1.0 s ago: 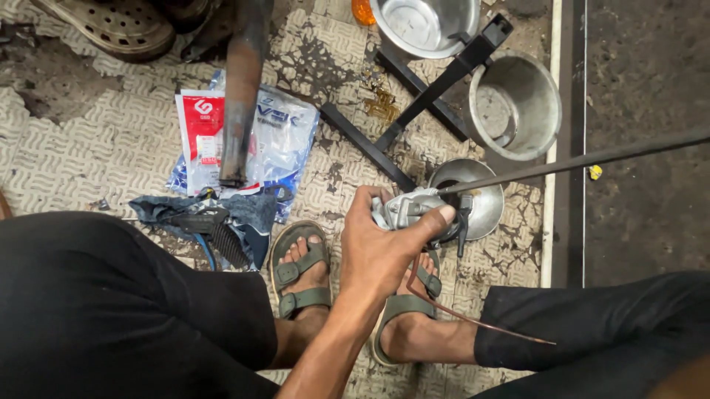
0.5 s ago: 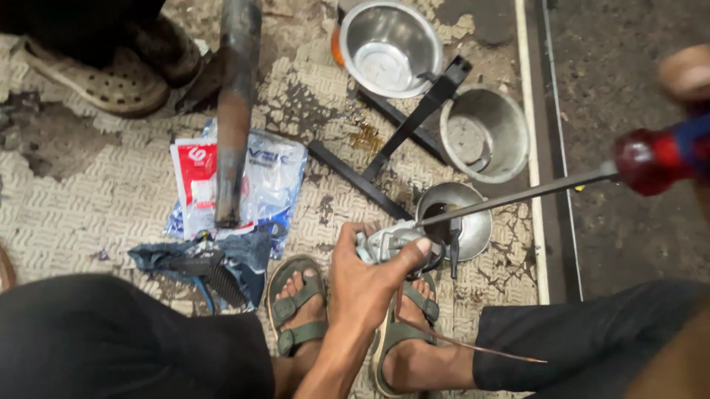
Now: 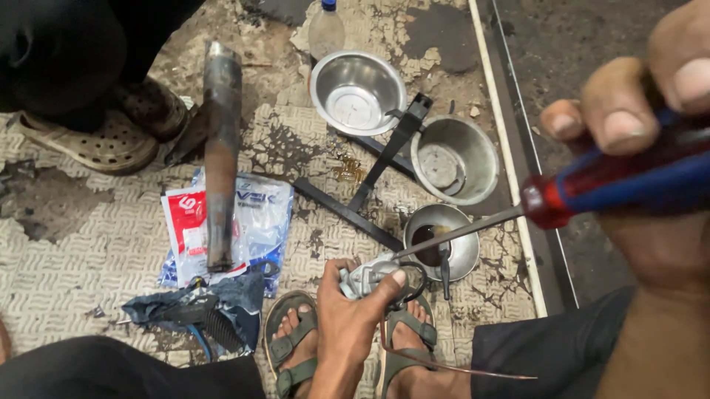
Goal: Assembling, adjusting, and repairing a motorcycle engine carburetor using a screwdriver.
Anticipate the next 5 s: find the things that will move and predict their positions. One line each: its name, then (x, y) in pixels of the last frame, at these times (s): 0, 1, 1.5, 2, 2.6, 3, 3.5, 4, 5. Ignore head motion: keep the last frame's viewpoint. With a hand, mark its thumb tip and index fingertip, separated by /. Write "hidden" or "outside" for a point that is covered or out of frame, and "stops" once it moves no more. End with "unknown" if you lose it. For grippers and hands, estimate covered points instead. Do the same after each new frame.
screwdriver with red and blue handle: hidden (551, 205) (530, 188) (541, 206) (568, 198) (567, 201) (589, 180) (651, 191) hidden
silver metal carburetor with hoses: (374, 279) (372, 282) (370, 277) (369, 281) (372, 283) (371, 285) (375, 285) (380, 289) (401, 282)
left hand: (400, 276)/(366, 270) (397, 275)/(361, 272) (392, 274)/(363, 269) (390, 276)/(363, 271) (392, 279)/(365, 274) (391, 281)/(366, 276) (396, 282)/(366, 276) (399, 288)/(375, 278) (421, 287)/(384, 274)

